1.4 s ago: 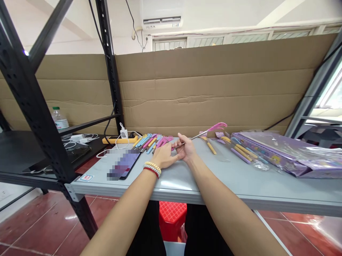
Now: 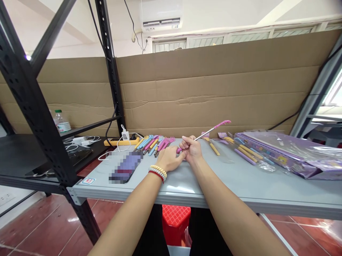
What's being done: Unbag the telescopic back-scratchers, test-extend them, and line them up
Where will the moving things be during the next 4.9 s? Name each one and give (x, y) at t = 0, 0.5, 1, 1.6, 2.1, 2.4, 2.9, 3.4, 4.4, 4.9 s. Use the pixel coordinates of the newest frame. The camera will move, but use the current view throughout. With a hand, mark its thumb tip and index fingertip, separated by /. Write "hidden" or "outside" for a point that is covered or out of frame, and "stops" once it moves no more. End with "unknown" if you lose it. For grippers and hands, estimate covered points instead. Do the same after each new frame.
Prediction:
pink telescopic back-scratcher: (204, 134) (204, 133) (206, 135) (208, 136) (207, 136) (208, 137) (206, 138) (208, 136) (209, 140) (210, 145)
left hand: (185, 151)/(179, 154) (180, 148)/(178, 150) (187, 153)/(180, 155) (191, 161)/(182, 154) (189, 158)/(180, 158) (189, 156)/(178, 159) (193, 159)/(178, 155) (190, 158)/(181, 151) (192, 154)/(177, 156) (185, 152)/(176, 156)
right hand: (182, 137)/(193, 143) (181, 138)/(192, 143) (183, 137)/(194, 145) (187, 136)/(195, 146) (185, 140)/(197, 144) (187, 140)/(198, 144) (189, 140)/(198, 145) (184, 139)/(195, 144) (190, 138)/(201, 143) (203, 139)/(208, 144)

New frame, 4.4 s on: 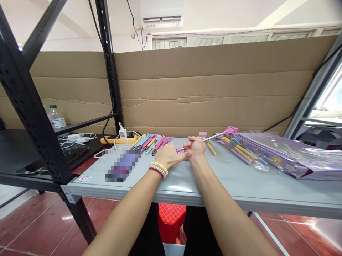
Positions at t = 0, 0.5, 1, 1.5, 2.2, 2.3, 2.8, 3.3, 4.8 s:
pink telescopic back-scratcher: (206, 139) (208, 145) (209, 147) (210, 148) (214, 140) (222, 141) (214, 138) (205, 134) (184, 142)
pink handle grip: (180, 150) (176, 151) (175, 152) (175, 151) (170, 141) (160, 135) (153, 136) hidden hidden
left hand: (189, 154)/(175, 156) (183, 151)/(173, 155) (180, 151)/(174, 157) (179, 151)/(172, 155) (170, 143)/(168, 146) (161, 136)/(160, 141) (155, 142)/(154, 138) (176, 144)/(175, 144) (159, 139)/(156, 146)
right hand: (188, 138)/(199, 143) (201, 138)/(206, 143) (204, 139)/(209, 145) (205, 141)/(210, 148) (216, 133)/(216, 140) (221, 136)/(221, 142) (216, 132)/(211, 139) (202, 128)/(190, 135) (209, 132)/(208, 138)

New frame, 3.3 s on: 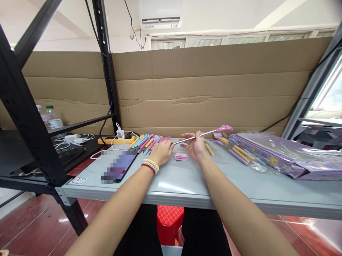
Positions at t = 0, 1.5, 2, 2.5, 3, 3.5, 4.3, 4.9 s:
pink telescopic back-scratcher: (203, 134) (182, 143) (175, 143) (160, 134) (152, 142) (153, 142) (154, 140) hidden
left hand: (174, 145)/(173, 145) (156, 139)/(153, 147) (169, 143)/(161, 150) (154, 143)/(153, 141) (151, 147)/(148, 143) (152, 149)/(151, 146) (162, 147)/(158, 143) (171, 149)/(170, 152)
right hand: (199, 129)/(187, 135) (206, 132)/(206, 138) (182, 136)/(186, 140) (188, 134)/(191, 139) (182, 137)/(184, 144) (179, 140)/(182, 147) (177, 144)/(180, 149) (202, 147)/(203, 150)

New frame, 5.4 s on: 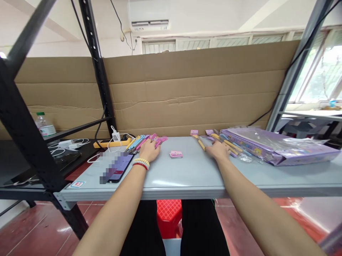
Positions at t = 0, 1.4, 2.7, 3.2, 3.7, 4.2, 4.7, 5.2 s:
yellow telescopic back-scratcher: (200, 143) (199, 146) (153, 137) (156, 140) (156, 140) (155, 141) (164, 136) (165, 140)
clear plastic sleeve bag: (204, 146) (202, 149) (152, 136) (154, 139) (154, 138) (153, 139) (152, 137) (147, 137)
pink label card: (194, 132) (196, 135) (128, 141) (131, 138) (131, 138) (132, 137) (131, 135) (127, 131)
left hand: (160, 146)/(158, 145) (171, 155)/(169, 155) (162, 135)/(163, 141) (164, 137)/(165, 143) (164, 137)/(164, 142) (165, 137)/(165, 143) (158, 133)/(157, 137) (154, 132)/(154, 136)
right hand: (207, 149)/(210, 146) (202, 150)/(205, 150) (183, 136)/(182, 140) (183, 141)/(180, 141) (181, 141)/(180, 142) (179, 144)/(179, 145) (188, 137)/(191, 140) (182, 142)/(185, 145)

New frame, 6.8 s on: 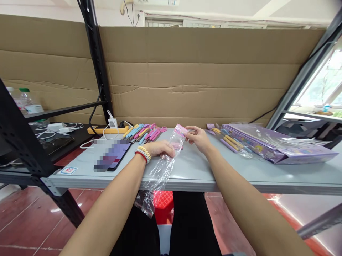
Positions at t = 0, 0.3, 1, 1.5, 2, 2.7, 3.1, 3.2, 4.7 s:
clear plastic sleeve bag: (162, 169) (168, 175) (166, 183) (162, 187) (153, 184) (154, 181) (154, 183) (155, 184) (159, 186)
pink label card: (181, 131) (181, 134) (175, 136) (173, 136) (174, 138) (175, 140) (174, 141) (176, 141) (177, 143)
left hand: (176, 157)/(172, 157) (179, 137)/(172, 147) (173, 138)/(169, 143) (173, 140)/(167, 143) (171, 141)/(166, 143) (172, 141)/(168, 143) (172, 142)/(170, 145) (173, 143)/(170, 146) (177, 146)/(170, 148)
right hand: (183, 134)/(185, 129) (184, 134)/(185, 131) (173, 140)/(174, 133) (176, 135)/(173, 136) (178, 132)/(184, 142) (177, 136)/(180, 136) (178, 139)/(179, 141) (176, 139)/(180, 143) (177, 139)/(181, 143)

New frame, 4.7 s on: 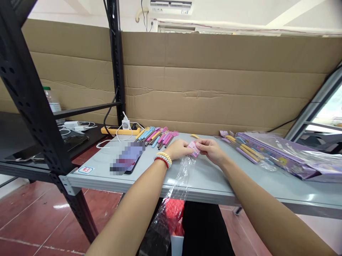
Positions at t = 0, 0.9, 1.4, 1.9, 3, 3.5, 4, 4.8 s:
clear plastic sleeve bag: (175, 193) (204, 199) (191, 187) (184, 182) (225, 179) (218, 181) (185, 156) (178, 130)
left hand: (194, 153)/(186, 154) (194, 141)/(184, 149) (194, 142)/(186, 147) (186, 139)/(187, 143) (185, 147)/(191, 146) (184, 150)/(190, 149) unknown
right hand: (195, 144)/(198, 149) (196, 145)/(197, 148) (195, 142)/(198, 147) (194, 143)/(196, 145) (233, 128)/(221, 140) (224, 129)/(216, 140) (206, 139)/(202, 135) (192, 150)/(196, 141)

